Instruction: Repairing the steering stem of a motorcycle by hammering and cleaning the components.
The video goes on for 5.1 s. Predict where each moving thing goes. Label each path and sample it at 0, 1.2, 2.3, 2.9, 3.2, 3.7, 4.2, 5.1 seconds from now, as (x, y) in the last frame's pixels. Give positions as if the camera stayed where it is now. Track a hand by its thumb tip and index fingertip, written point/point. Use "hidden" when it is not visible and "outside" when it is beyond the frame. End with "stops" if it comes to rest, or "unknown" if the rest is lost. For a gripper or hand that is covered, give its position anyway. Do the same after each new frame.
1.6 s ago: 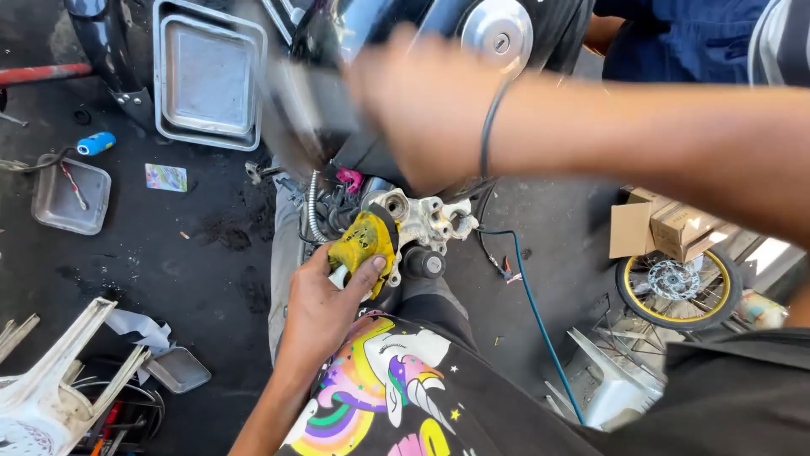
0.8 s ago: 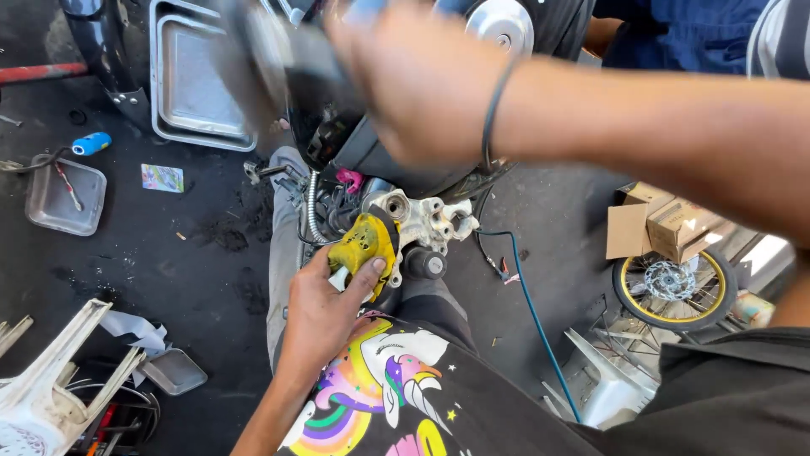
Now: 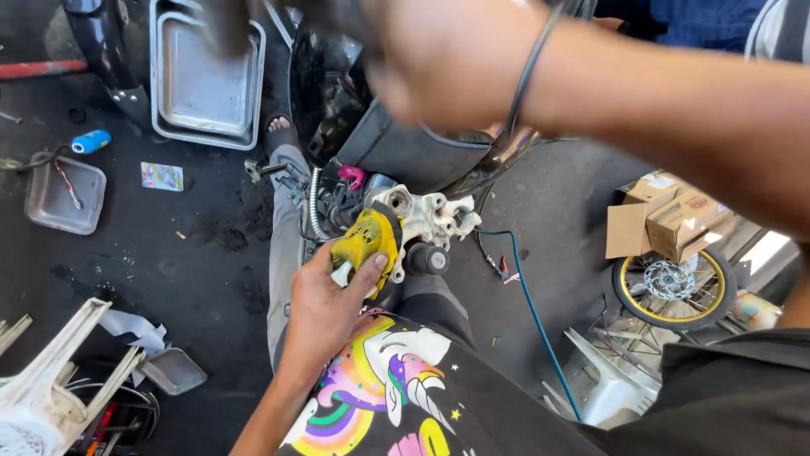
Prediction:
ball-peen hammer: hidden (308, 22) (381, 144) (576, 227) (527, 239) (507, 239) (481, 288) (455, 330)
yellow rag: (367, 243) (365, 248) (369, 250) (298, 219) (343, 246) (340, 226) (325, 190) (330, 133)
silver triple clamp with ignition lock: (420, 224) (420, 224) (420, 224) (420, 224) (420, 224) (416, 222) (397, 229) (396, 233)
left hand: (379, 257)/(374, 250) (379, 259)/(372, 249) (380, 262)/(370, 249) (295, 229)/(284, 207) (346, 268)/(316, 239) (337, 234)/(320, 225) (318, 185)/(311, 190) (324, 137)/(315, 119)

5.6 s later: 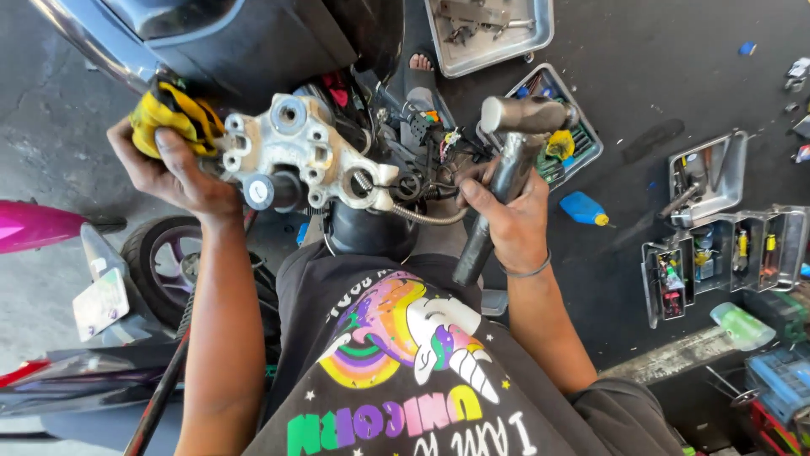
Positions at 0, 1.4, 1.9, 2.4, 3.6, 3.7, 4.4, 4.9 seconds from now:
ball-peen hammer: (511, 162) (442, 160) (460, 163) (454, 186) (454, 118) (438, 116) (439, 121) (456, 103)
yellow rag: (175, 122) (294, 173) (264, 197) (351, 287) (405, 138) (406, 131) (355, 121) (345, 131)
silver triple clamp with ignition lock: (289, 152) (275, 160) (293, 153) (269, 184) (341, 110) (340, 103) (292, 104) (281, 100)
black headlight assembly: (373, 228) (383, 211) (386, 206) (386, 206) hidden hidden hidden hidden
left hand: (159, 138)/(160, 131) (294, 178)/(302, 151) (241, 185)/(251, 178) (341, 299)/(341, 256) (420, 163)/(425, 140) (422, 160)/(427, 132) (369, 147)/(327, 101) (374, 138)/(312, 111)
right hand: (466, 185)/(484, 183) (400, 190)/(431, 169) (413, 190)/(450, 182) (405, 202)/(429, 197) (439, 143)/(445, 141) (421, 146)/(430, 137) (424, 159)/(421, 143) (428, 154)/(429, 133)

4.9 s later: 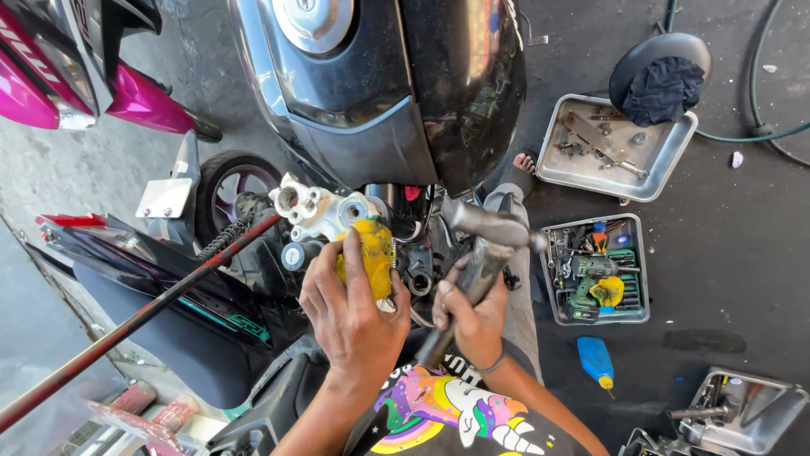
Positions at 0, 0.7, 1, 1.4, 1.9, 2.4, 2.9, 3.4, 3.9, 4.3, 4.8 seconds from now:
ball-peen hammer: (481, 263) (537, 249) (459, 261) (549, 249) (527, 268) (440, 265) (473, 265) (581, 262) (482, 261) (441, 258) (450, 268)
left hand: (388, 269)/(351, 233) (391, 270)/(353, 234) (387, 271)/(346, 233) (390, 274)/(338, 237) (395, 277)/(340, 236) (394, 278)/(330, 239) (393, 282)/(334, 240) (396, 287)/(334, 247) (388, 286)/(328, 243) (393, 286)/(331, 243) (387, 283)/(314, 243)
right hand: (434, 289)/(446, 272) (476, 274)/(491, 266) (439, 292)/(447, 274) (497, 277)/(511, 267) (466, 286)/(467, 280) (430, 299)/(439, 278) (444, 298)/(449, 301) (526, 280)/(545, 266) (484, 294)/(478, 297) (419, 292)/(434, 285) (434, 301)/(439, 292)

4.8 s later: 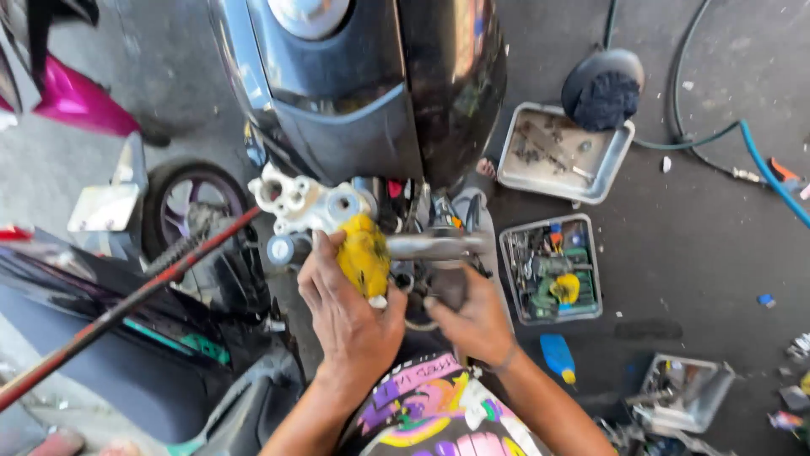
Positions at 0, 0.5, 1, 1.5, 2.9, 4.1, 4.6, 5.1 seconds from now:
ball-peen hammer: (443, 263) (562, 254) (464, 260) (433, 273) (436, 268) (436, 273) (431, 273) (468, 282)
yellow rag: (363, 256) (365, 252) (373, 253) (361, 261) (363, 266) (368, 268) (364, 265) (376, 273)
left hand: (386, 278)/(318, 234) (388, 278)/(323, 230) (389, 279)/(328, 227) (385, 283)/(325, 229) (391, 278)/(356, 267) (389, 305)/(356, 273) stops
right hand: (428, 298)/(434, 288) (495, 273)/(495, 280) (455, 292)/(451, 295) (417, 308)/(423, 303) (420, 310)/(428, 296) (435, 308)/(449, 301) (422, 311)/(427, 298) (447, 313)/(453, 307)

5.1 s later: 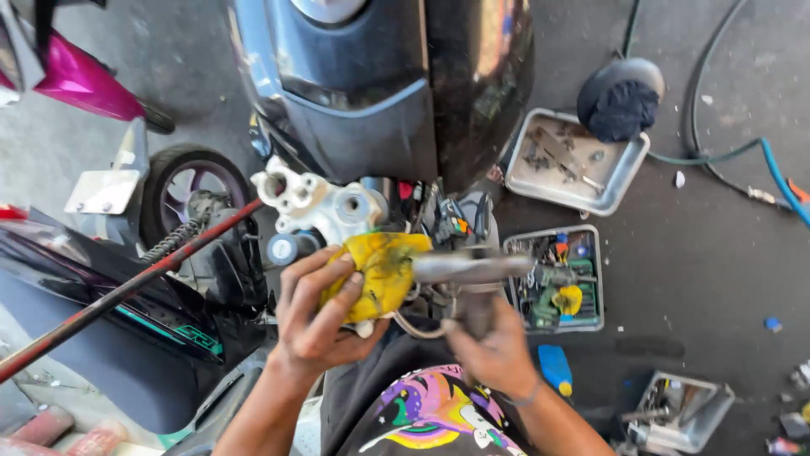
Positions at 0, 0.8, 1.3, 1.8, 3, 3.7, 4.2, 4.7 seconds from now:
ball-peen hammer: (473, 285) (434, 277) (449, 291) (418, 238) (410, 254) (465, 271) (426, 270) (432, 274)
yellow rag: (377, 272) (368, 269) (371, 284) (353, 275) (354, 263) (361, 264) (361, 262) (357, 273)
left hand: (390, 301)/(357, 274) (386, 306)/(360, 274) (380, 312)/(350, 280) (406, 316)/(355, 273) (370, 268)/(360, 262) (370, 307)/(355, 271) (375, 323)/(361, 275) (368, 321)/(355, 276)
right hand: (449, 316)/(455, 310) (417, 318)/(420, 300) (426, 309)/(430, 299) (384, 267)/(390, 275) (409, 291)/(408, 315) (444, 300)/(438, 300) (406, 317)/(416, 315) (423, 317)/(427, 306)

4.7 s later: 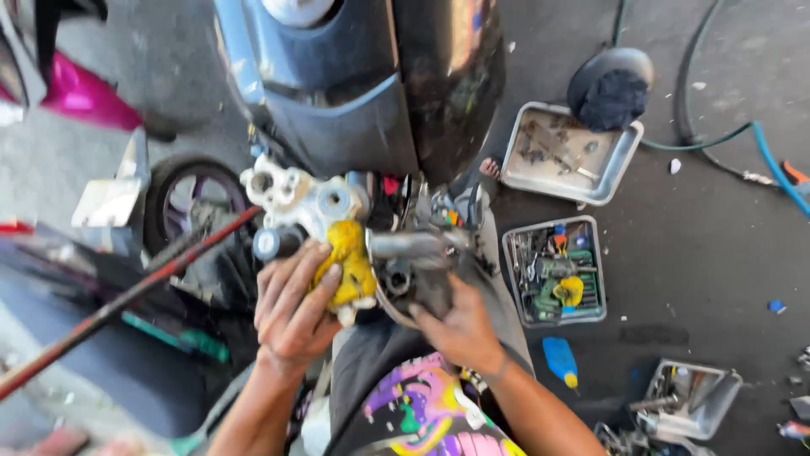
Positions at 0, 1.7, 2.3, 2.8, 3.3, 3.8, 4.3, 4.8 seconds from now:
ball-peen hammer: (425, 266) (447, 255) (615, 246) (613, 252) (421, 265) (533, 250) (486, 282) (411, 265)
yellow rag: (346, 263) (347, 263) (349, 261) (352, 255) (352, 267) (353, 271) (270, 342) (274, 203)
silver triple clamp with ignition lock: (306, 206) (304, 206) (309, 205) (311, 201) (315, 208) (288, 227) (202, 275) (296, 230)
left hand: (357, 308)/(345, 266) (345, 290)/(340, 264) (358, 305)/(348, 265) (360, 301)/(350, 268) (353, 303)/(352, 269) (356, 299)/(357, 266) (242, 362)/(242, 362) (254, 177)/(280, 168)
right hand: (419, 308)/(422, 298) (433, 295)/(440, 276) (536, 261)/(548, 255) (530, 258)/(550, 251) (460, 278)/(469, 274) (490, 270)/(495, 261) (430, 299)/(459, 291) (365, 294)/(397, 286)

